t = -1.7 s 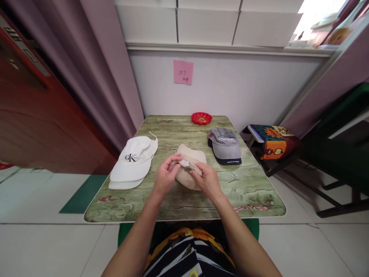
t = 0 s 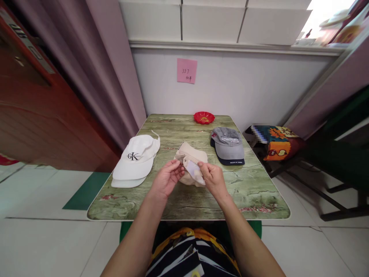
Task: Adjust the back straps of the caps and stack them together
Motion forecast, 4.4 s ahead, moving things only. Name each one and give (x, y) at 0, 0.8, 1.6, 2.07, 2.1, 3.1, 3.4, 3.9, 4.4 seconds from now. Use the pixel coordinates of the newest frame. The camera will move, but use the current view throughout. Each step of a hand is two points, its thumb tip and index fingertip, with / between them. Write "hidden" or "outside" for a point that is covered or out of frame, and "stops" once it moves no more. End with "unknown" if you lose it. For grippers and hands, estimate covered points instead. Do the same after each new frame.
beige cap: (192, 163) (191, 163) (192, 164) (191, 163) (191, 163) (192, 165) (190, 164) (189, 159) (190, 147)
left hand: (180, 163)/(178, 162) (187, 163)/(183, 162) (191, 164)/(189, 162) (190, 165)/(188, 162) (190, 165)/(188, 162) (188, 160)/(186, 162) (186, 159)/(184, 163) (189, 146)/(186, 148) (186, 145)/(184, 148)
right hand: (197, 164)/(203, 178) (195, 165)/(195, 168) (197, 166)/(195, 170) (198, 165)/(198, 167) (198, 165)/(198, 167) (193, 167)/(194, 161) (192, 165)/(192, 160) (189, 150)/(187, 145) (189, 150)/(188, 146)

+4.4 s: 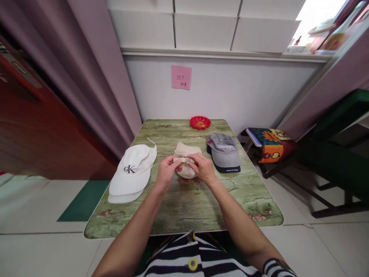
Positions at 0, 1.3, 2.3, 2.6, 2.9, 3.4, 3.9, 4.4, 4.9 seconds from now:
left hand: (184, 160)/(182, 162) (182, 164)/(183, 162) (180, 164)/(184, 160) (182, 163)/(184, 159) (183, 165)/(187, 159) (180, 163)/(183, 162) (181, 167)/(183, 162) (184, 165)/(184, 160) (183, 165)/(186, 162)
right hand: (187, 163)/(186, 158) (190, 163)/(190, 164) (188, 161)/(186, 162) (188, 161)/(187, 163) (184, 162)/(183, 161) (183, 163)/(183, 163) (183, 162)/(184, 164) (188, 163)/(190, 166) (189, 162)/(188, 164)

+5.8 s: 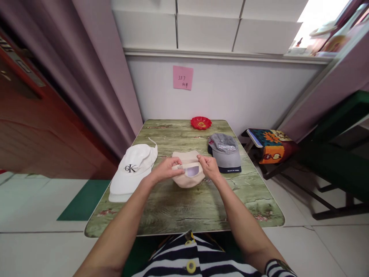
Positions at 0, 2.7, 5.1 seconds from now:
beige cap: (188, 169) (177, 147) (181, 162)
right hand: (198, 156)/(205, 166) (205, 155)/(193, 156) (218, 155)/(197, 154)

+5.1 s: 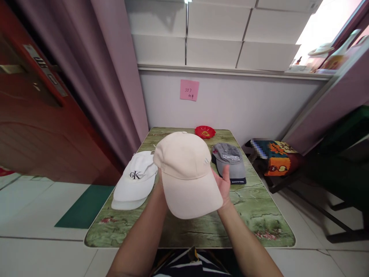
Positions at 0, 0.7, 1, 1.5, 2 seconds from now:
beige cap: (187, 171) (191, 167) (191, 167) (193, 171) (194, 179)
left hand: (164, 152)/(177, 145) (174, 155)/(186, 152) (171, 156)/(180, 152) (174, 158)/(183, 156) (179, 167)/(184, 162)
right hand: (223, 165)/(202, 163) (218, 157)/(209, 153) (217, 157)/(205, 154) (209, 162)/(200, 161) (210, 169)/(202, 167)

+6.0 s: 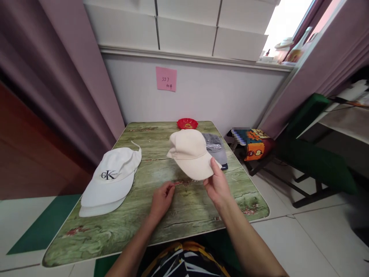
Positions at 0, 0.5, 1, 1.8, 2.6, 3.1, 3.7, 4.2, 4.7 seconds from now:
beige cap: (191, 154) (212, 144) (213, 146) (213, 147) (212, 151) stops
white cap with black CK logo: (111, 175) (111, 175) (111, 175) (111, 175) (111, 175) (112, 178) (118, 171) (134, 160) (160, 181)
left hand: (174, 187)/(177, 188) (175, 187)/(177, 189) (175, 187)/(177, 188) (175, 188)/(177, 190) (83, 191)/(74, 192) (100, 192)/(83, 196) (103, 175)/(103, 171) (116, 172)/(121, 162) (127, 173)/(152, 165)
right hand: (210, 158)/(208, 154) (220, 150)/(222, 148) (222, 160)/(223, 160) (213, 164)/(214, 157) (196, 184)/(194, 182) (196, 184)/(195, 183) (196, 183)/(195, 183) (195, 183)/(194, 183) (191, 161)/(170, 166)

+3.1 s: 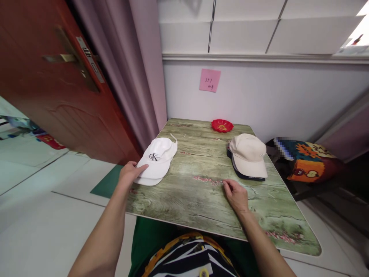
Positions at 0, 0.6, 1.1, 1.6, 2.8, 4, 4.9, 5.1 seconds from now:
white cap with black CK logo: (156, 158) (162, 153) (175, 147) (194, 170) (205, 189) (207, 165) (206, 171) (206, 172)
left hand: (147, 166)/(137, 165) (151, 153)/(151, 151) (161, 153)/(165, 147) (171, 155)/(189, 154) (169, 165)/(203, 155) (192, 161)/(191, 159) (201, 177)/(203, 167) (202, 177)/(204, 170)
right hand: (225, 183)/(223, 182) (225, 183)/(223, 182) (224, 182)/(222, 182) (226, 158)/(204, 158) (233, 163)/(214, 155) (228, 161)/(227, 159) (212, 182)/(211, 180) (216, 183)/(216, 185)

